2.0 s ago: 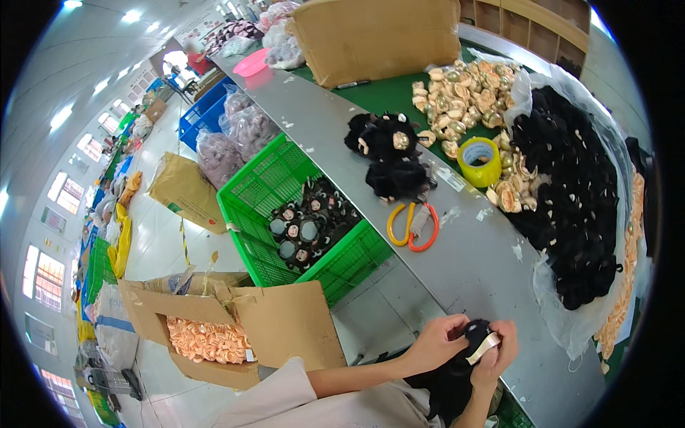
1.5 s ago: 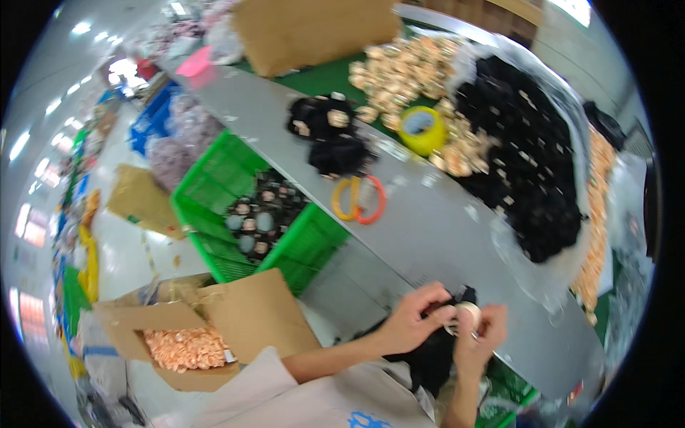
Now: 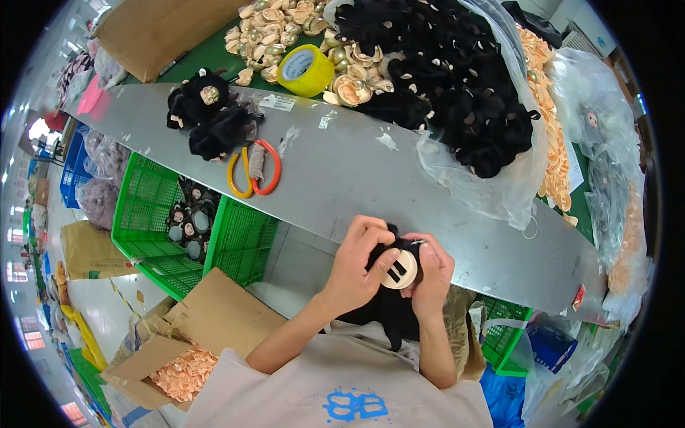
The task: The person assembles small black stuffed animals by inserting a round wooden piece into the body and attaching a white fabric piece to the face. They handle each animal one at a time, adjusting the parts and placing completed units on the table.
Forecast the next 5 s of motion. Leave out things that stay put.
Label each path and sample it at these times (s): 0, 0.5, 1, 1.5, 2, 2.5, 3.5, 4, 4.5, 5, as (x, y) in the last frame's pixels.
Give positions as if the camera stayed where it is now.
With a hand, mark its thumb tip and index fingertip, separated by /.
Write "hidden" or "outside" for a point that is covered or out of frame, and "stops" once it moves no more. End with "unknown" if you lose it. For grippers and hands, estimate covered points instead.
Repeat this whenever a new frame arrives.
black plush animal: (392, 260) (385, 262) (389, 265) (392, 258) (388, 263) (393, 261) (401, 262) stops
round beige and gold insert: (398, 269) (386, 270) (385, 272) (384, 274) (381, 269) (391, 263) hidden hidden hidden hidden
left hand: (401, 255)/(391, 246) (381, 252)/(379, 249) (376, 252)/(381, 248) (372, 245)/(371, 248) (371, 240)/(372, 247) (381, 241)/(377, 246) (385, 248)/(382, 246) (384, 252)/(384, 247) (389, 253)/(389, 249) (391, 253)/(393, 246)
right hand: (429, 243)/(405, 243) (406, 240)/(393, 247) (391, 245)/(394, 256) (387, 254)/(398, 248) (378, 271)/(397, 258) (384, 265)/(403, 254) (394, 266)/(409, 261) (396, 269)/(413, 261) (397, 270)/(412, 263) (419, 273)/(415, 268)

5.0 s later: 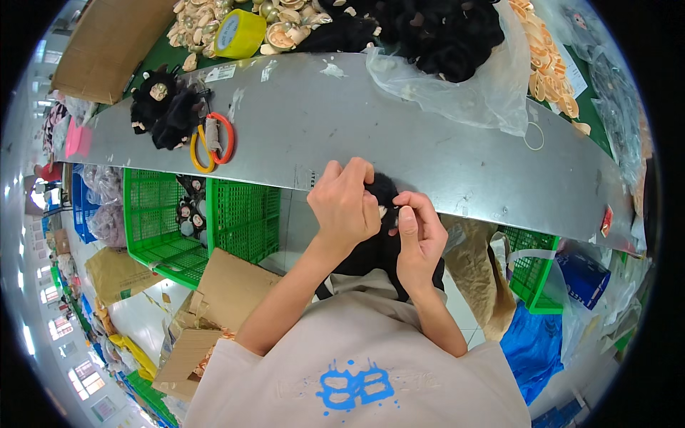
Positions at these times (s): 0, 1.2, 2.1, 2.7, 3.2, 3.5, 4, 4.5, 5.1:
black plush animal: (383, 201) (396, 222) (404, 222) (387, 200) (329, 176) (210, 118) (176, 98) (168, 102) (168, 102)
round beige and gold insert: (190, 62) (190, 62) (190, 62) (190, 62) (190, 62) (190, 62) (190, 62) (200, 51) (212, 38)
left hand: (364, 191)/(364, 182) (402, 245)/(388, 210) (404, 233)/(391, 205) (389, 213)/(374, 189) (327, 184)/(316, 168) (186, 118)/(174, 106) (194, 104)/(178, 94) (204, 62)/(197, 49) (214, 44)/(214, 29)
right hand: (400, 208)/(396, 202) (448, 173)/(406, 209) (444, 183)/(428, 208) (448, 164)/(431, 172) (353, 204)/(360, 175) (419, 184)/(413, 172) (491, 173)/(483, 171) (474, 176)/(471, 172) (473, 176)/(470, 171)

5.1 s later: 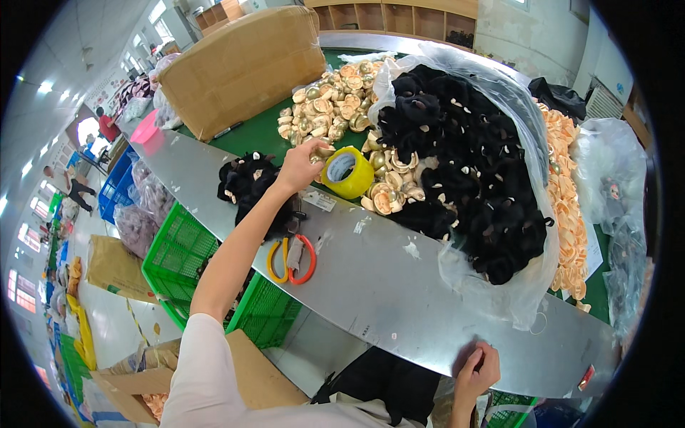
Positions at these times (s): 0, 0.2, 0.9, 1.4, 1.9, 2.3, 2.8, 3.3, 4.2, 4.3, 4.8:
black plush animal: (425, 218) (425, 218) (425, 218) (432, 221) (411, 337) (397, 347) (389, 353) (389, 348) (400, 360) (401, 360) (375, 342)
round beige and gold insert: (319, 155) (331, 157) (481, 358) (482, 361) (457, 362) (432, 362) (430, 362) (424, 361) (421, 373) stops
left hand: (320, 164)/(324, 149) (333, 162)/(327, 136) (438, 267)/(440, 244) (422, 220)/(415, 216) (411, 318)/(413, 315) (390, 347)/(401, 327) (385, 335)/(390, 328) (387, 356)/(384, 326) (392, 376)/(398, 346) (394, 373)/(397, 347) (383, 351)/(382, 321)
right hand: (480, 350)/(479, 345) (479, 348)/(478, 344) (481, 348)/(477, 344) (476, 347)/(474, 343) (408, 348)/(421, 336) (413, 351)/(415, 349) (408, 353)/(409, 353) (401, 351)/(402, 356) (400, 359)/(408, 352) (404, 357)/(410, 351) (413, 372)/(418, 356)

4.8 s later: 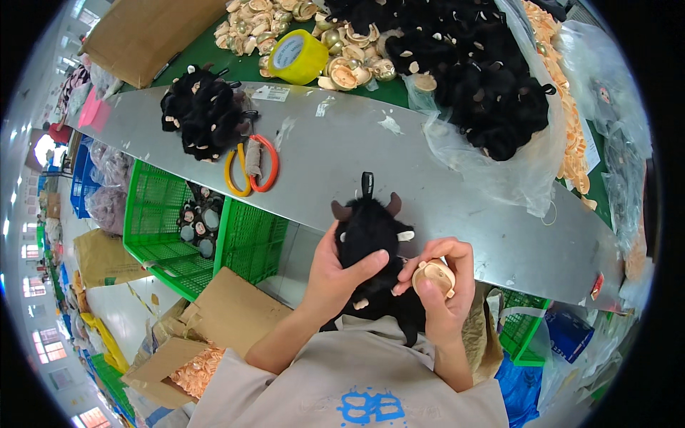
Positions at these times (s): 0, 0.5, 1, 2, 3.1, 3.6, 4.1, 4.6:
black plush animal: (369, 244) (372, 259) (372, 264) (379, 266) (388, 282) (398, 290) (399, 282) (390, 274)
round beige and gold insert: (433, 278) (441, 285) (430, 285) (422, 291) (429, 268) (427, 259) (432, 263) (424, 283)
left hand: (381, 253)/(373, 216) (376, 255)/(383, 243) (377, 263)/(380, 244) (392, 274)/(396, 261) (384, 278)/(394, 283) (389, 299)/(402, 287) (402, 314)/(408, 292) (399, 287)/(402, 273)
right hand: (424, 275)/(426, 254) (426, 274)/(443, 258) (414, 284)/(417, 263) (399, 277)/(420, 259) (414, 278)/(420, 253) (414, 271)/(414, 244) (423, 273)/(425, 244) (410, 285)/(426, 254)

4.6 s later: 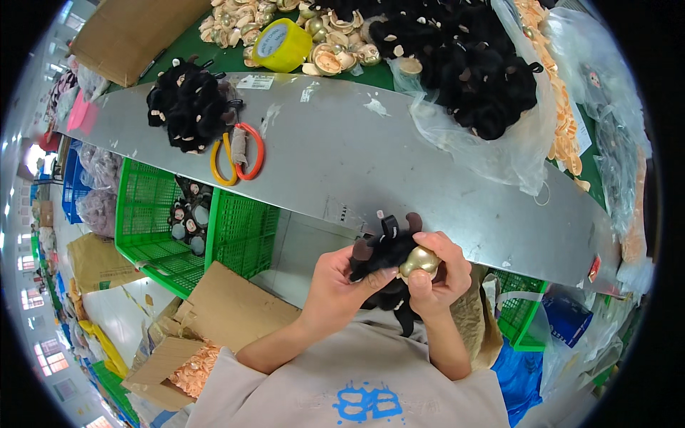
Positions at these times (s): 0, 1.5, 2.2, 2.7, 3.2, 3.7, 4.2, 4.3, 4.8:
black plush animal: (383, 257) (403, 274) (387, 281) (379, 296) (381, 303) (391, 307) (408, 329) (406, 335) (408, 310)
round beige and gold insert: (420, 264) (417, 297) (397, 305) (388, 320) (391, 326) (387, 330) hidden hidden hidden
left hand: (393, 270)/(396, 256) (408, 292)/(399, 268) (388, 312)/(386, 273) (384, 333)/(376, 292) (382, 336)/(381, 295) (383, 325)/(386, 296) (395, 349)/(402, 317) (394, 340)/(402, 319) (396, 313)/(393, 300)
right hand: (405, 268)/(421, 235) (432, 316)/(400, 260) (393, 330)/(388, 266) (391, 344)/(381, 278) (388, 351)/(383, 296) (380, 334)/(399, 304) (392, 357)/(417, 334) (387, 363)/(415, 340) (395, 330)/(414, 311)

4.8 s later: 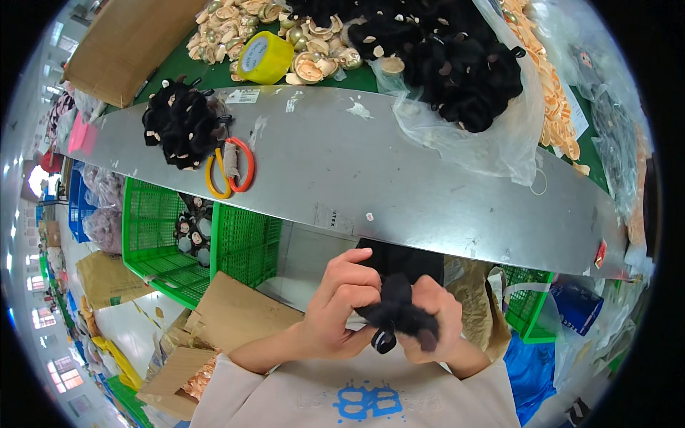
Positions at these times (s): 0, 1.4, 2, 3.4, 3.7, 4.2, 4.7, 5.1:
black plush animal: (397, 310) (395, 280) (385, 259) (378, 305) (384, 292) (393, 267) (400, 265) (400, 264)
left hand: (387, 314)/(380, 302) (383, 281)/(375, 278) (384, 263)/(368, 260) (396, 317)/(361, 276) (398, 300)/(367, 252) (393, 258)/(390, 222) (391, 271)/(404, 260) (390, 275)/(401, 236)
right hand: (385, 331)/(403, 311) (377, 291)/(409, 278) (370, 312)/(405, 254) (383, 324)/(406, 306) (381, 314)/(406, 298) (397, 290)/(410, 271) (402, 283)/(406, 229) (403, 281)/(411, 235)

